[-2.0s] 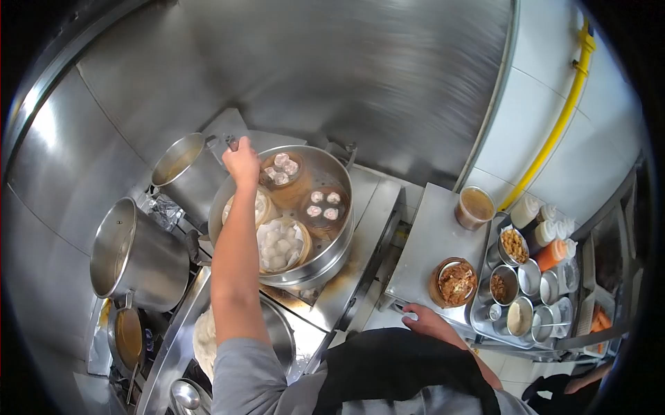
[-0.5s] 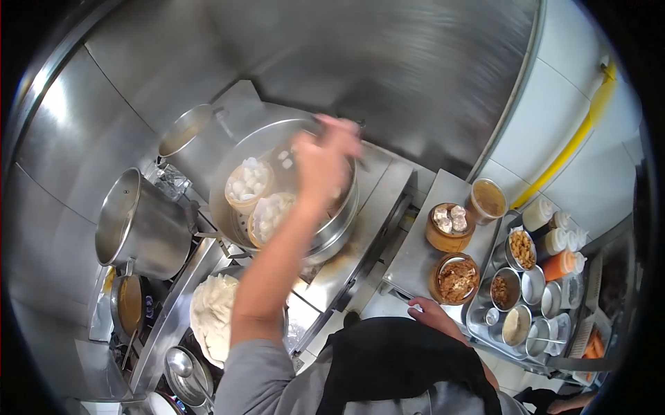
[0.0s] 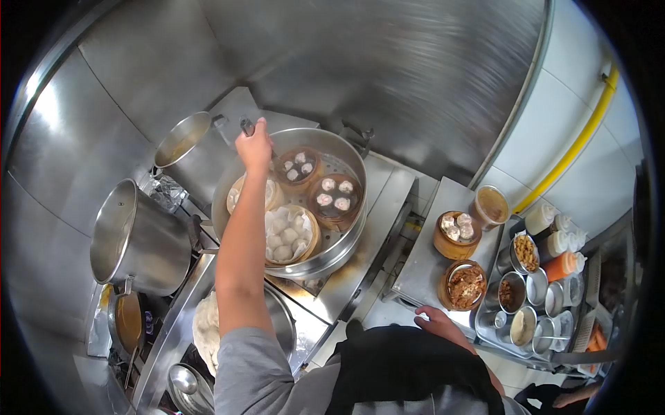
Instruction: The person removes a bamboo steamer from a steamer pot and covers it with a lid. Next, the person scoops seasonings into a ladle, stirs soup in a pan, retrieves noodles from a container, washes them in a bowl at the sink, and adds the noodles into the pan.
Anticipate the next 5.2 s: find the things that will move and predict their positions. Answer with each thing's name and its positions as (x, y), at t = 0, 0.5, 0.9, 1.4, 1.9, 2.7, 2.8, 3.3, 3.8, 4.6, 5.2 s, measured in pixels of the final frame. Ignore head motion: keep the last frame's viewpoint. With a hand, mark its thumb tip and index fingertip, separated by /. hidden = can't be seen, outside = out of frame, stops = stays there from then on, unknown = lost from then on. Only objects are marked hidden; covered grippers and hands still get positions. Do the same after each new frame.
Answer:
metal tongs: (257, 139) (261, 136) (261, 139) (295, 176) (445, 228) (465, 263) (465, 261) (465, 267) (343, 143) (270, 153) (453, 220)
bamboo steamer with small dumplings: (298, 168) (298, 168) (300, 165) (342, 186) (336, 186) stops
bamboo steamer with brown meat: (462, 285) (462, 285) (462, 285) (462, 285) (462, 285) (462, 285) (462, 285) (463, 299) (411, 184) (305, 160) (310, 160)
left hand: (263, 119)/(267, 135) (269, 121)/(272, 136) (264, 123)/(268, 134) (286, 142)/(289, 153) (457, 211)/(452, 222) (475, 260)/(468, 267) (477, 261)/(469, 268) (475, 263)/(465, 272) (334, 93)/(330, 120) (262, 130)/(267, 140) (460, 206)/(456, 217)
right hand: (417, 320)/(418, 314) (417, 318)/(418, 311) (423, 320)/(424, 312) (424, 317)/(424, 308) (460, 334)/(458, 331) (464, 339)/(463, 333) (463, 339)/(462, 334) (453, 343)/(452, 339) (437, 335)/(437, 332) (430, 330)/(430, 326) (447, 335)/(445, 334)

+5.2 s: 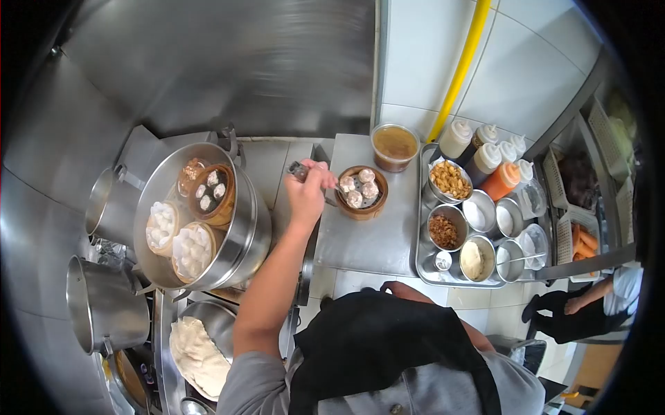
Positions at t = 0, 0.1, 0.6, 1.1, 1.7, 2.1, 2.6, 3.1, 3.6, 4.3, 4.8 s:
metal tongs: (316, 183) (324, 177) (334, 169) (133, 128) (133, 178) (94, 389) outside outside outside outside outside
bamboo steamer with large pink dumplings: (361, 192) (361, 192) (361, 192) (228, 129) (181, 173) stops
domed steel steamer lid: (210, 337) (210, 337) (210, 337) (210, 337) (210, 337) (210, 337) (221, 387) outside (155, 245) (172, 238) (174, 392)
cream towel: (198, 356) (198, 356) (198, 356) (198, 356) (198, 356) (198, 356) (204, 374) (133, 414) (118, 241) (130, 240) (129, 356)
left hand: (320, 166)/(318, 179) (329, 165)/(327, 177) (342, 163)/(339, 174) (129, 93)/(128, 116) (126, 159)/(131, 168) (83, 374)/(91, 376) outside outside outside outside outside
right hand: (383, 296)/(385, 293) (388, 299)/(389, 295) (393, 303)/(391, 297) (379, 298)/(381, 293) (365, 299)/(368, 295) (292, 317)/(293, 312) (193, 378)/(178, 359) (103, 396)/(93, 372) (97, 209)/(105, 177) (118, 204)/(126, 175) (145, 385)/(135, 374)

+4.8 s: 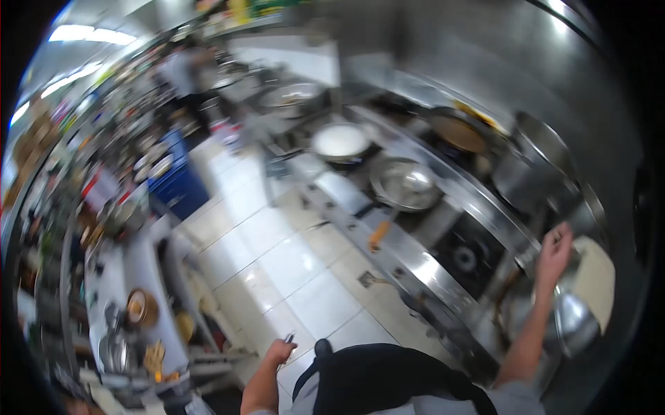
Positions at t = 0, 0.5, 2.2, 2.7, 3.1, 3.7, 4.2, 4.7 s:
metal tongs: (287, 341) (190, 386) (115, 317) (158, 327) (276, 332) (582, 219) (605, 233) (601, 239)
bamboo steamer with white dish of food: (141, 308) (141, 308) (143, 307) (204, 319) (324, 321) (550, 256) (586, 269) (581, 271)
domed steel steamer lid: (577, 306) (577, 306) (577, 306) (577, 306) (606, 300) (628, 292) hidden hidden
cream towel: (593, 278) (593, 278) (593, 278) (593, 278) (623, 283) hidden hidden hidden
left hand: (296, 344)/(288, 354) (165, 366)/(177, 376) (112, 307)/(117, 310) unknown
right hand: (553, 231)/(557, 224) (314, 316)/(313, 309) (334, 308)/(341, 304) unknown

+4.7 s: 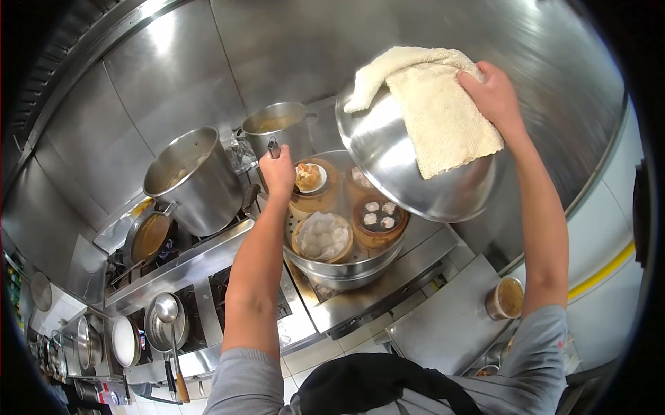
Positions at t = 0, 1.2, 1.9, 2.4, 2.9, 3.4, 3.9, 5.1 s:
metal tongs: (274, 151) (170, 385) outside hidden hidden hidden hidden hidden
domed steel steamer lid: (418, 142) (334, 213) hidden hidden hidden (341, 206) stops
cream towel: (431, 106) (313, 176) hidden hidden hidden (325, 167) stops
steel ladle with wooden handle: (173, 344) (173, 344) (173, 344) (173, 344) (173, 344) (173, 344) (174, 343) outside
left hand: (285, 146)/(287, 161) (155, 376)/(164, 378) unknown
right hand: (462, 75)/(472, 75) (316, 155)/(332, 142) outside outside outside (171, 404)/(171, 400) (184, 361)/(190, 354) outside

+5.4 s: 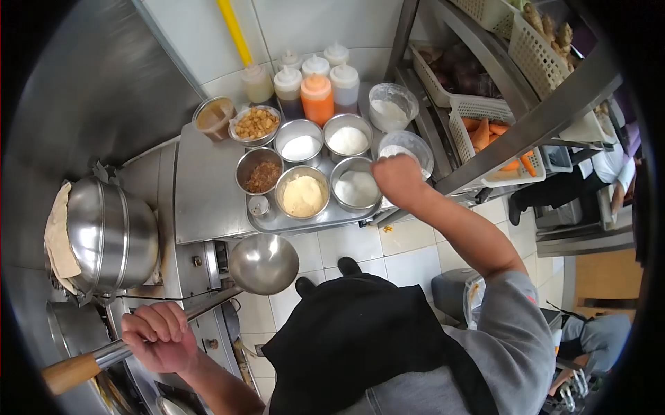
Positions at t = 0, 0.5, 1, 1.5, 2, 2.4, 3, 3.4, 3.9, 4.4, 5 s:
steel ladle with wooden handle: (177, 320) (183, 274) (176, 287) (163, 295) (158, 271) (160, 266) (157, 290) (158, 281) (143, 286) (120, 315) (87, 268)
small metal spoon: (372, 171) (375, 182) (331, 164) (294, 150) (316, 146) (280, 162) (298, 198) (300, 179) (306, 197) (297, 197) (286, 197)
squeeze bottle of brown oil: (258, 83) (258, 83) (258, 83) (258, 83) (258, 83) (258, 83) (258, 83) (258, 83) (258, 83) (254, 79) (196, 78)
left hand: (121, 334)/(152, 339) (132, 289)/(159, 293) (135, 304)/(160, 303) (115, 320)/(140, 321) (126, 280)/(149, 284) (134, 269)/(154, 276) (118, 310)/(142, 312) (128, 295)/(151, 296) (107, 305)/(130, 306) (88, 333)/(106, 332) (59, 273)/(75, 278)
right hand: (385, 178)/(384, 176) (403, 181)/(407, 182) (350, 162)/(354, 163) (323, 143)/(327, 141) (342, 142)/(343, 142) (324, 157)/(329, 156) (328, 196)/(327, 195) (339, 174)/(345, 173) (340, 187)/(345, 183) (239, 87)/(272, 71) (204, 97)/(196, 64)

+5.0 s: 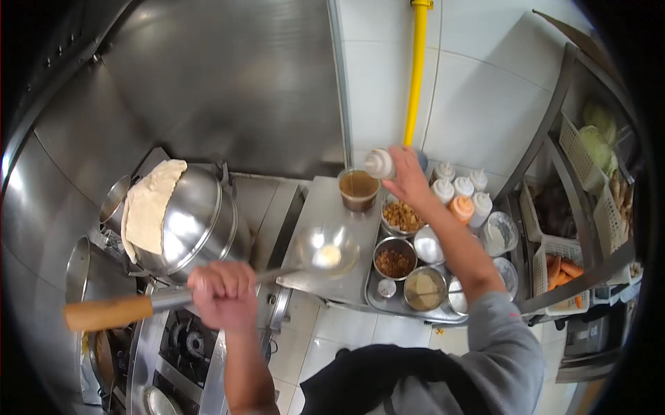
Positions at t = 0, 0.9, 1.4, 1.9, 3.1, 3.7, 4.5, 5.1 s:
steel ladle with wooden handle: (229, 284) (245, 311) outside hidden outside outside outside outside
squeeze bottle of brown oil: (395, 163) (417, 167) (415, 193) hidden hidden hidden hidden hidden
left hand: (197, 278)/(218, 292) (180, 330)/(219, 335) outside unknown
right hand: (387, 179)/(395, 148) (405, 167)/(423, 154) (369, 242)/(369, 225) outside outside outside outside outside

